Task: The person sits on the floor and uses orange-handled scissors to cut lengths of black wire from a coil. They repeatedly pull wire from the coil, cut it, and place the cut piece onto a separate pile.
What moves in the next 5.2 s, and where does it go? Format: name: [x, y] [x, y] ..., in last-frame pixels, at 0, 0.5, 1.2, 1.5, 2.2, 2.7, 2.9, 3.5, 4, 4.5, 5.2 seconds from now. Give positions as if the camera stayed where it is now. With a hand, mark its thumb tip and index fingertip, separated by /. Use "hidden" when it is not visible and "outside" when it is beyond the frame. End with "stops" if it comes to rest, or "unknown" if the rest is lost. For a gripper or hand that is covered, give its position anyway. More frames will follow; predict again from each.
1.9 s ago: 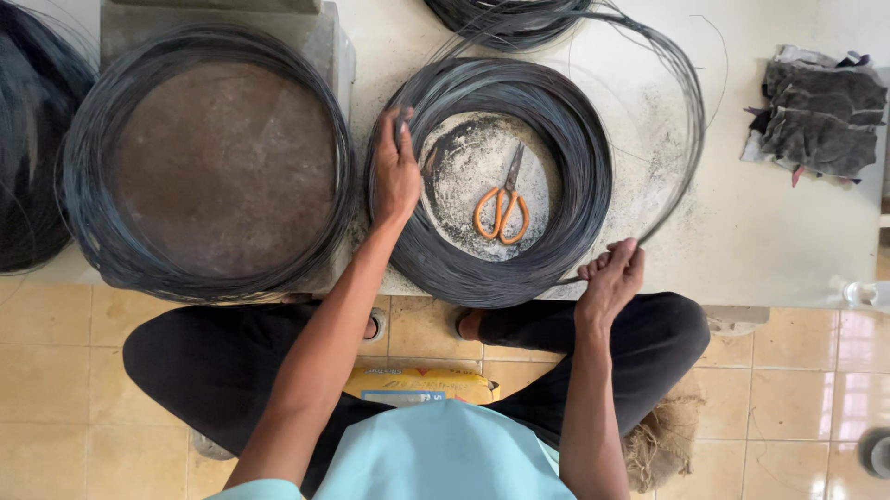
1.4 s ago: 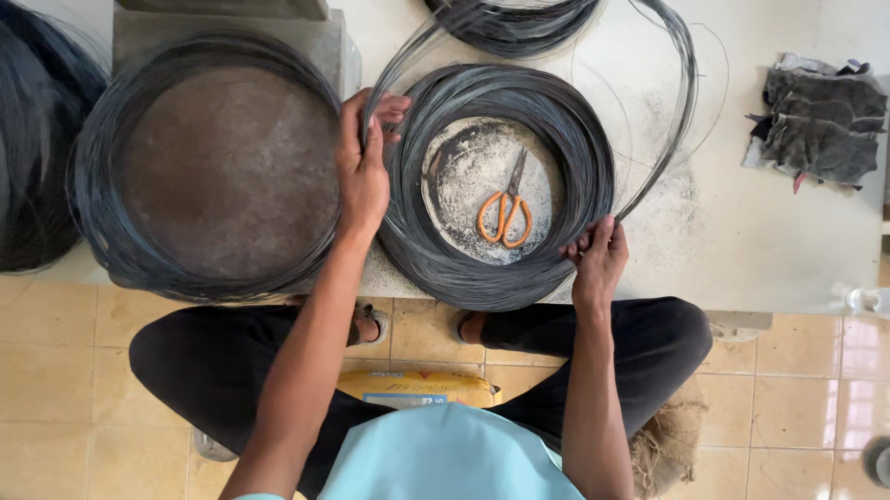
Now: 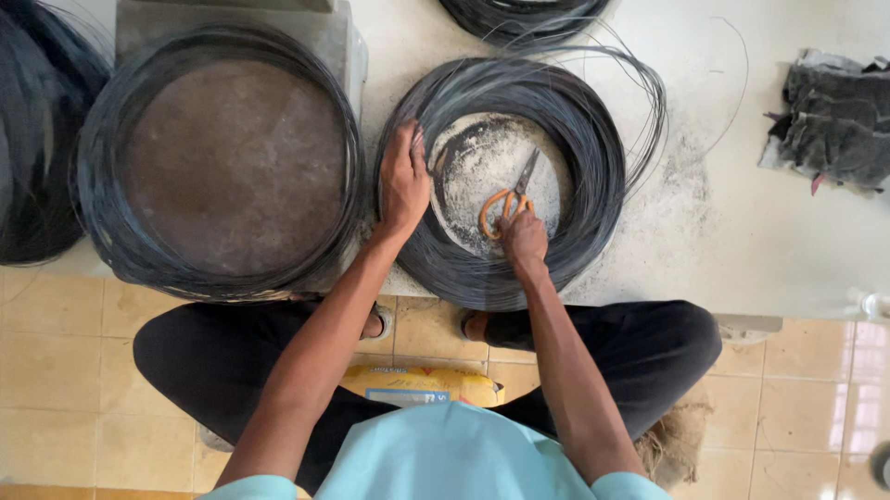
orange-handled scissors: [512, 201] [498, 134] [484, 102] [473, 195] [465, 178] [452, 183] [455, 183] [471, 186] [473, 180] [485, 197] [491, 195]
thin loop of black wire: [537, 150] [533, 145] [512, 128] [516, 133] [534, 155] [521, 159] [523, 159] [523, 163] [518, 159] [518, 162] [533, 172]
left hand: [413, 136]/[416, 115] [417, 136]/[419, 122] [418, 119]/[420, 111] [428, 125]/[427, 117] [439, 154]/[445, 139] [440, 153]/[443, 141] [433, 153]/[440, 142] [445, 161]/[450, 153] [432, 158]/[440, 146] [429, 157]/[436, 146] [398, 158]/[405, 138]
right hand: [494, 218]/[519, 227] [460, 132]/[479, 145] [448, 96]/[469, 112] [471, 179]/[457, 204] [454, 183]/[462, 200] [434, 184]/[456, 218] [447, 180]/[460, 209] [448, 184]/[464, 215] [443, 176]/[477, 228] [497, 209]/[507, 191] [653, 166]/[632, 193]

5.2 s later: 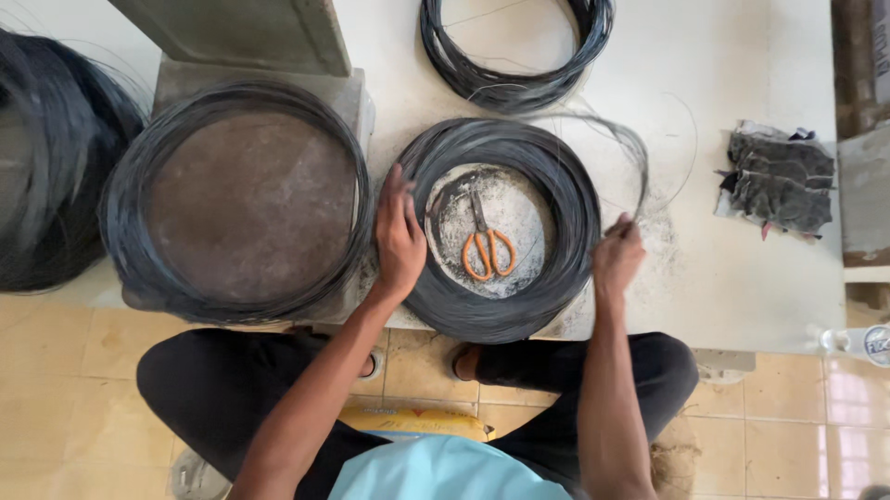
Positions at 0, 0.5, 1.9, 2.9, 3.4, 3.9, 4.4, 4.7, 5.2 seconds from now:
thin loop of black wire: [523, 215] [512, 256] [504, 255] [321, 192] [236, 194] [226, 211] [226, 211] [226, 211] hidden
left hand: [409, 198]/[416, 182] [407, 197]/[420, 196] [379, 224]/[392, 219] [169, 192]/[184, 178] [109, 201]/[95, 193] [134, 201]/[61, 185] [252, 277]/[244, 249] [352, 318]/[342, 290] [447, 323]/[454, 310]
right hand: [624, 215]/[607, 238] [611, 259]/[611, 267] [609, 284]/[607, 284] [491, 182]/[480, 184] [370, 163]/[369, 159] [362, 182]/[380, 164] [379, 235]/[389, 226] [411, 262]/[414, 252] [499, 298]/[504, 289]

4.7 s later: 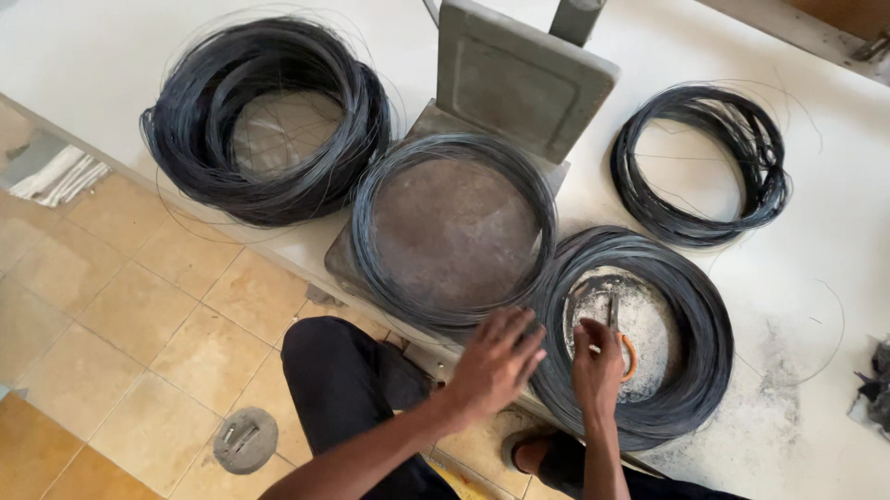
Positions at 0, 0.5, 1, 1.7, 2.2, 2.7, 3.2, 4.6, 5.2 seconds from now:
left hand: [545, 354]/[543, 327] [580, 398]/[587, 389] [583, 394]/[593, 381] [559, 354]/[568, 346] [605, 373]/[616, 361] [616, 348]/[639, 340] [633, 282]/[652, 266] [642, 306]/[661, 293] [617, 311]/[634, 303]
right hand: [581, 329]/[580, 322] [624, 398]/[629, 391] [604, 355]/[624, 357] [649, 420]/[657, 424] [679, 415]/[686, 425] [709, 424]/[718, 416] [704, 428]/[713, 416] [732, 379]/[741, 377] [757, 387]/[755, 384]

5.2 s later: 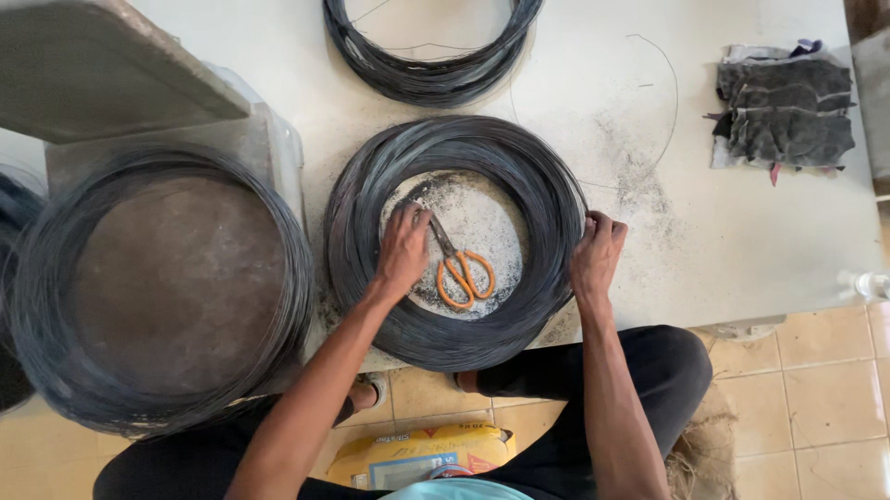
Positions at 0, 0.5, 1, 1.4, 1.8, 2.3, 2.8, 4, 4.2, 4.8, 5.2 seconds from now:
left hand: [421, 236]/[432, 215] [390, 219]/[380, 203] [390, 214]/[389, 185] [390, 185]/[382, 181] [387, 183]/[386, 184] [392, 193]/[381, 174] [475, 291]/[473, 289] [476, 357]/[475, 341] [502, 356]/[500, 341] [472, 313]/[469, 294] [408, 165]/[396, 135]
right hand: [589, 221]/[588, 218] [559, 250]/[574, 252] [555, 262]/[571, 250] [559, 261]/[572, 249] [563, 262]/[573, 249] [559, 271]/[570, 282] [555, 283]/[564, 284] [527, 319]/[522, 326] [523, 318]/[517, 325] [574, 269]/[559, 267] [574, 260]/[561, 261]

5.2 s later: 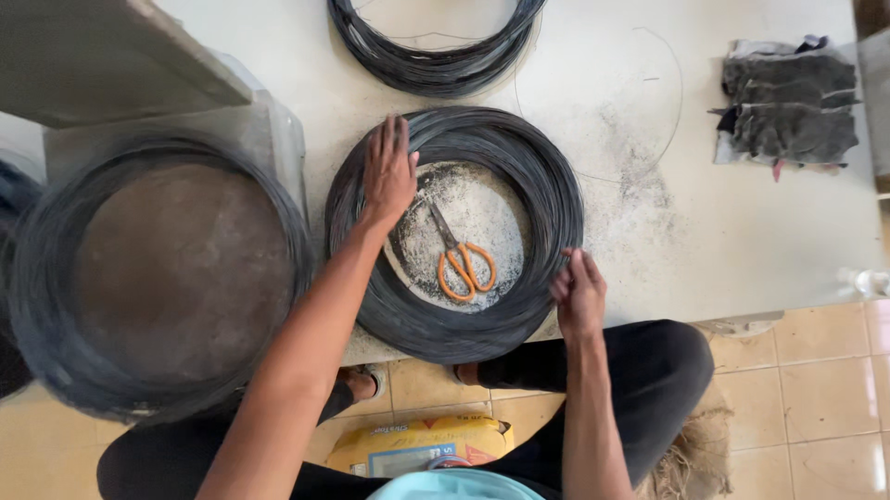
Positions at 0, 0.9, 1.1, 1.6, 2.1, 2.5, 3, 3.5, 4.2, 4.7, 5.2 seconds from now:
left hand: [413, 151]/[402, 120] [477, 125]/[482, 115] [482, 125]/[483, 127] [474, 130]/[485, 122] [423, 129]/[409, 103] [429, 131]/[407, 108] [404, 125]/[413, 181] [401, 158]/[403, 175] [403, 154]/[398, 153] [361, 276]/[363, 248] [398, 294]/[377, 287]
right hand: [579, 249]/[566, 250] [576, 188]/[564, 203] [588, 186]/[569, 206] [475, 147]/[493, 126] [434, 132]/[471, 129] [450, 106]/[469, 121] [469, 117]/[488, 132] [443, 202]/[440, 191] [359, 270]/[365, 275] [369, 267]/[375, 281] [392, 298]/[378, 302]

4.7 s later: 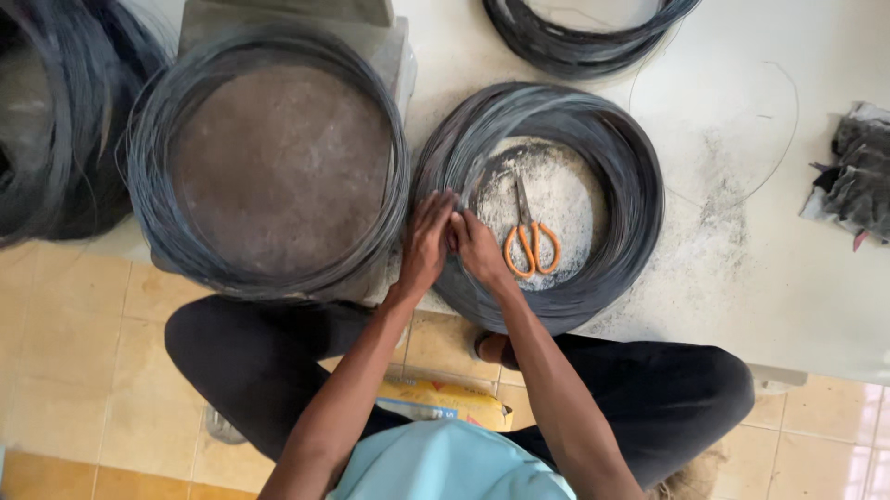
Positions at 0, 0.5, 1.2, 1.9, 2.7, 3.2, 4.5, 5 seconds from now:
left hand: [444, 222]/[458, 195] [477, 248]/[454, 237] [442, 237]/[450, 239] [439, 234]/[438, 232] [465, 253]/[480, 224] [472, 256]/[486, 227] [481, 258]/[482, 226] [494, 258]/[489, 258]
right hand: [453, 215]/[451, 232] [465, 251]/[451, 251] [451, 252]/[451, 251] [447, 248]/[452, 258] [461, 241]/[460, 248] [468, 249]/[466, 263] [482, 236]/[486, 255] [475, 261]/[474, 272]

